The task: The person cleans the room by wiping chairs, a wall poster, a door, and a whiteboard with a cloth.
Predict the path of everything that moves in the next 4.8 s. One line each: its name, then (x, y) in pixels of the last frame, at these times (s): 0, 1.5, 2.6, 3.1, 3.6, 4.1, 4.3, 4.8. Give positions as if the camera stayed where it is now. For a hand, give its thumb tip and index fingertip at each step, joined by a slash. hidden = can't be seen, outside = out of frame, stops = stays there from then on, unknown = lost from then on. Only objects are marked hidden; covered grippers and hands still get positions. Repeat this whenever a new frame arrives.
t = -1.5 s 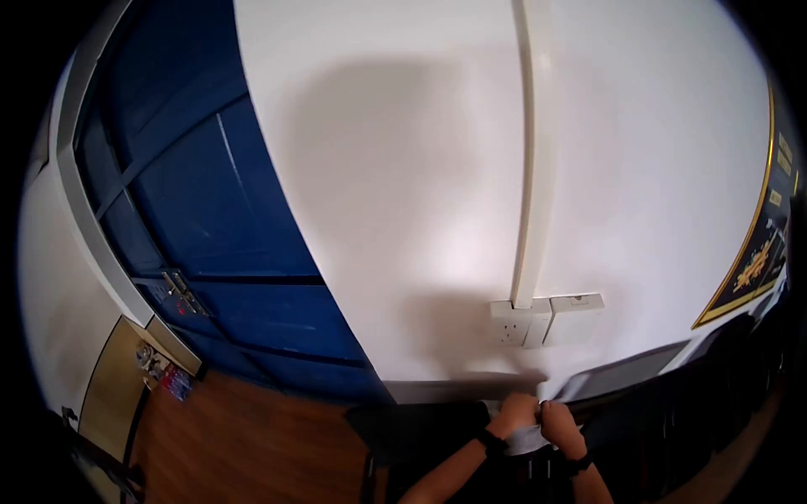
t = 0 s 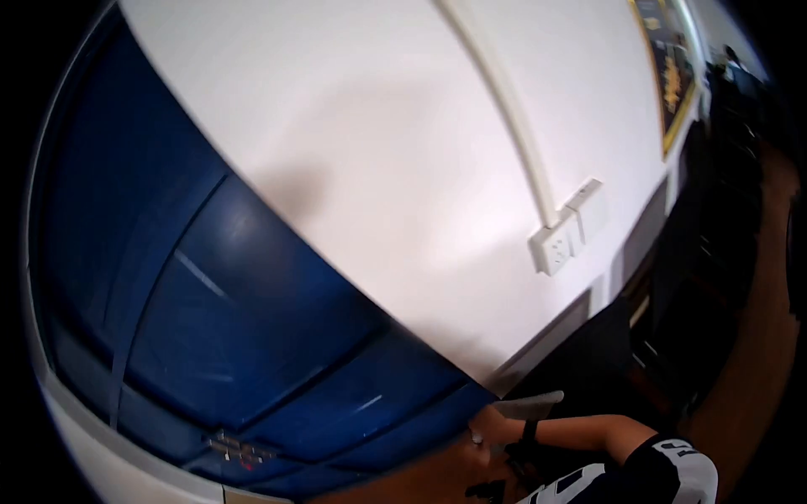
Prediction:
gray cleaning cloth: (520, 408) outside hidden hidden hidden hidden hidden hidden
left hand: (492, 421)/(478, 416) outside unknown

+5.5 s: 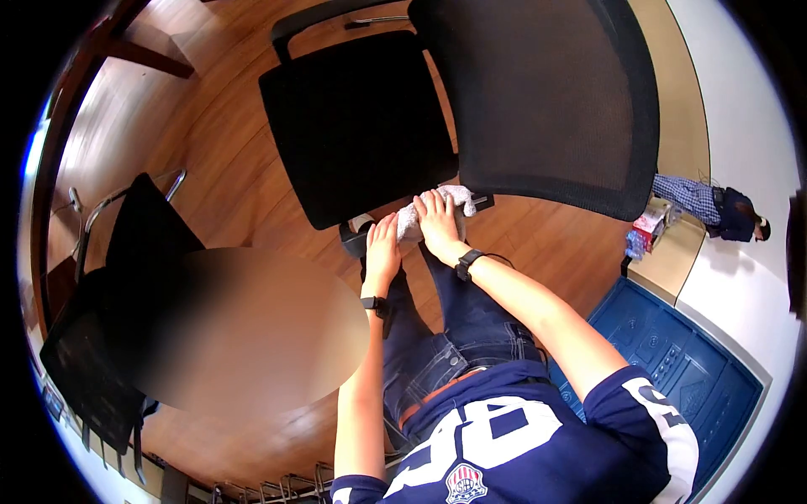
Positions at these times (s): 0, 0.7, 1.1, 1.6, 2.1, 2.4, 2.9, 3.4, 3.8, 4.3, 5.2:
gray cleaning cloth: (429, 213) (372, 236) (437, 237) (579, 216) (612, 207) (644, 180) (681, 77) hidden hidden hidden hidden
left hand: (391, 241)/(395, 215) (351, 271)/(344, 246) (657, 318)/(737, 267) (734, 274)/(755, 264) (748, 197)/(754, 184) (683, 160)/(680, 152) (671, 71)/(666, 64) (676, 15)/(666, 7) (684, 20)/(677, 19) outside unknown
right hand: (422, 216)/(419, 196) (371, 238)/(357, 224) (453, 234)/(442, 224) (593, 223)/(593, 208) (620, 217)/(620, 202) (654, 175)/(648, 168) (691, 74)/(688, 68) (678, 10)/(672, 1) (685, 16)/(681, 11) outside unknown

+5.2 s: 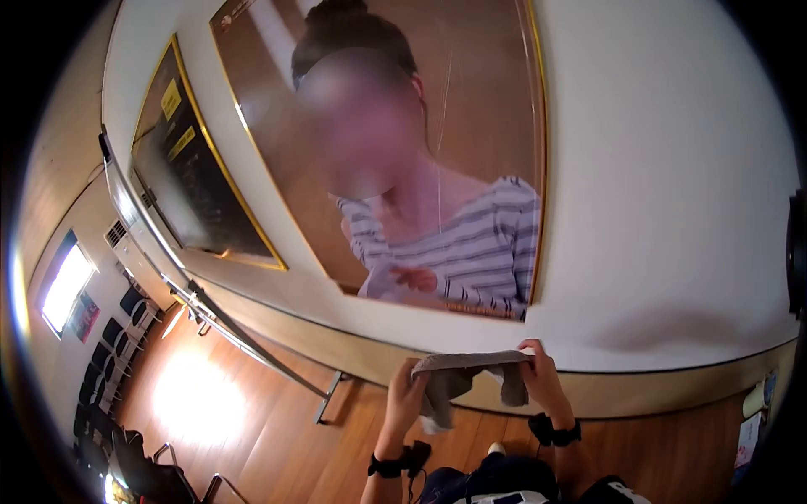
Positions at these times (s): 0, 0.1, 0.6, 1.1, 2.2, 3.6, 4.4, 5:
gray cleaning cloth: (464, 374) (476, 344) (399, 243) (356, 267) (367, 274) (352, 274) (498, 392) (535, 384)
left hand: (424, 372)/(426, 367) (431, 338)/(436, 330) (380, 262)/(349, 244) (356, 295)/(333, 268) (371, 298)/(374, 276) (356, 302)/(355, 278) (501, 387)/(516, 362) (531, 374)/(535, 352)
right hand: (522, 359)/(521, 349) (530, 337)/(532, 320) (399, 279)/(390, 245) (352, 288)/(336, 264) (364, 307)/(375, 279) (342, 311)/(355, 278) (500, 384)/(506, 372) (542, 381)/(549, 365)

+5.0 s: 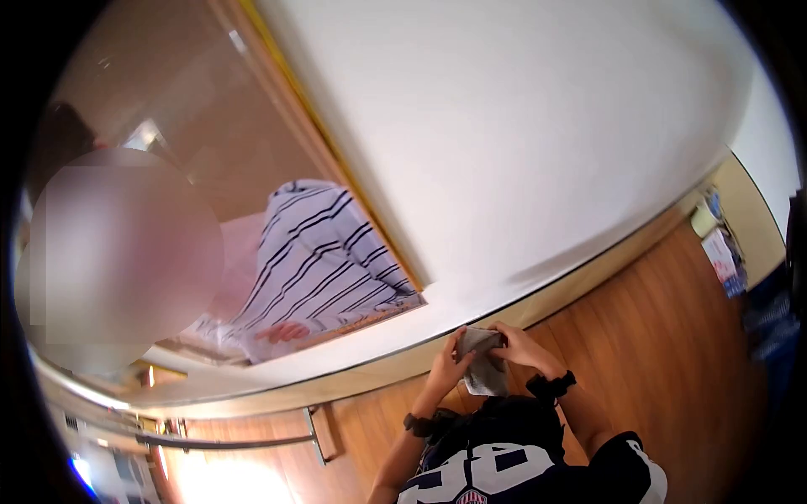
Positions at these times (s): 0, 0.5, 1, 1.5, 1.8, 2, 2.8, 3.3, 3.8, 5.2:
gray cleaning cloth: (483, 359) (431, 354) (350, 357) (224, 333) (209, 348) (238, 355) (340, 286) (390, 309) (288, 328) (283, 339)
left hand: (474, 353)/(464, 328) (420, 370)/(421, 363) (309, 370)/(307, 343) (218, 377)/(208, 352) (209, 384)/(205, 369) (240, 386)/(232, 374) (376, 335)/(335, 299) (404, 334)/(395, 315) (309, 351)/(275, 333) (313, 352)/(297, 341)
right hand: (489, 354)/(486, 332) (427, 336)/(408, 309) (380, 338)/(384, 318) (225, 366)/(202, 337) (209, 377)/(182, 358) (239, 381)/(214, 363) (357, 345)/(334, 298) (419, 362)/(403, 320) (315, 362)/(314, 313) (300, 349)/(301, 312)

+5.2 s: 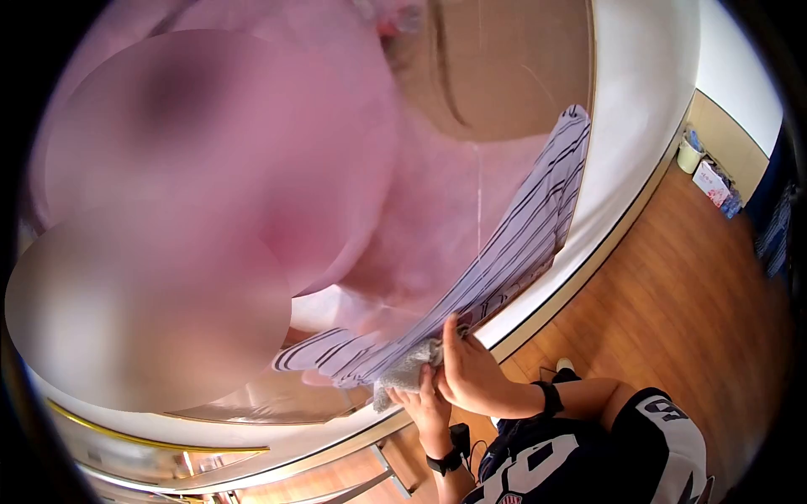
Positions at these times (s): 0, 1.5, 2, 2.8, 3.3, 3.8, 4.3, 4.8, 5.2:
gray cleaning cloth: (411, 368) (464, 322) (465, 321) (551, 240) (513, 281) (386, 351) (373, 395) (447, 369) (538, 307)
left hand: (442, 372)/(427, 364) (502, 335)/(495, 307) (503, 339)/(486, 313) (572, 253)/(585, 212) (524, 305)/(530, 273) (390, 390)/(375, 375) (405, 404)/(372, 399) (487, 381)/(454, 363) (570, 335)/(560, 298)
right hand: (442, 371)/(451, 315) (500, 325)/(509, 252) (502, 328)/(511, 252) (603, 274)/(594, 238) (537, 328)/(537, 270) (414, 403)/(389, 361) (401, 423)/(366, 403) (477, 395)/(456, 364) (555, 328)/(558, 281)

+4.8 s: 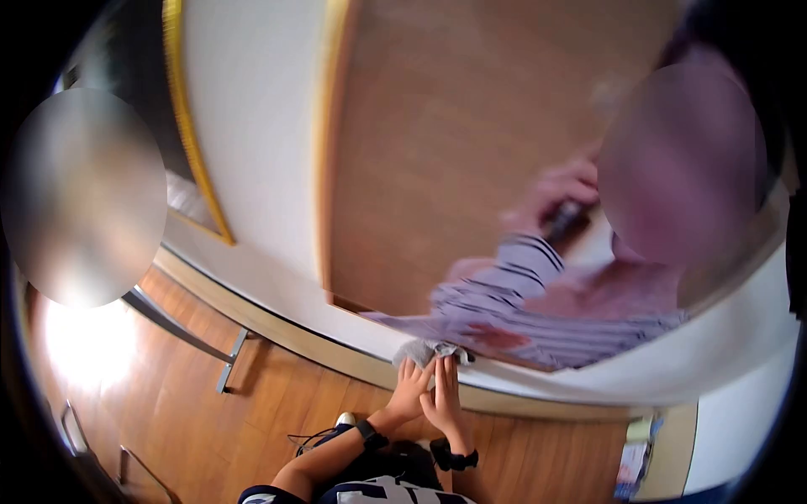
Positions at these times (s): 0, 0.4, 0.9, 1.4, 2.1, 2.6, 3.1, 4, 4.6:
gray cleaning cloth: (429, 355) (513, 383) (562, 464) outside outside outside outside hidden hidden
left hand: (439, 390)/(437, 357) (508, 419)/(530, 393) (562, 471)/(581, 455) (478, 500)/outside outside outside outside unknown
right hand: (424, 392)/(440, 359) (506, 406)/(537, 384) (554, 460)/(568, 452) outside outside outside outside unknown

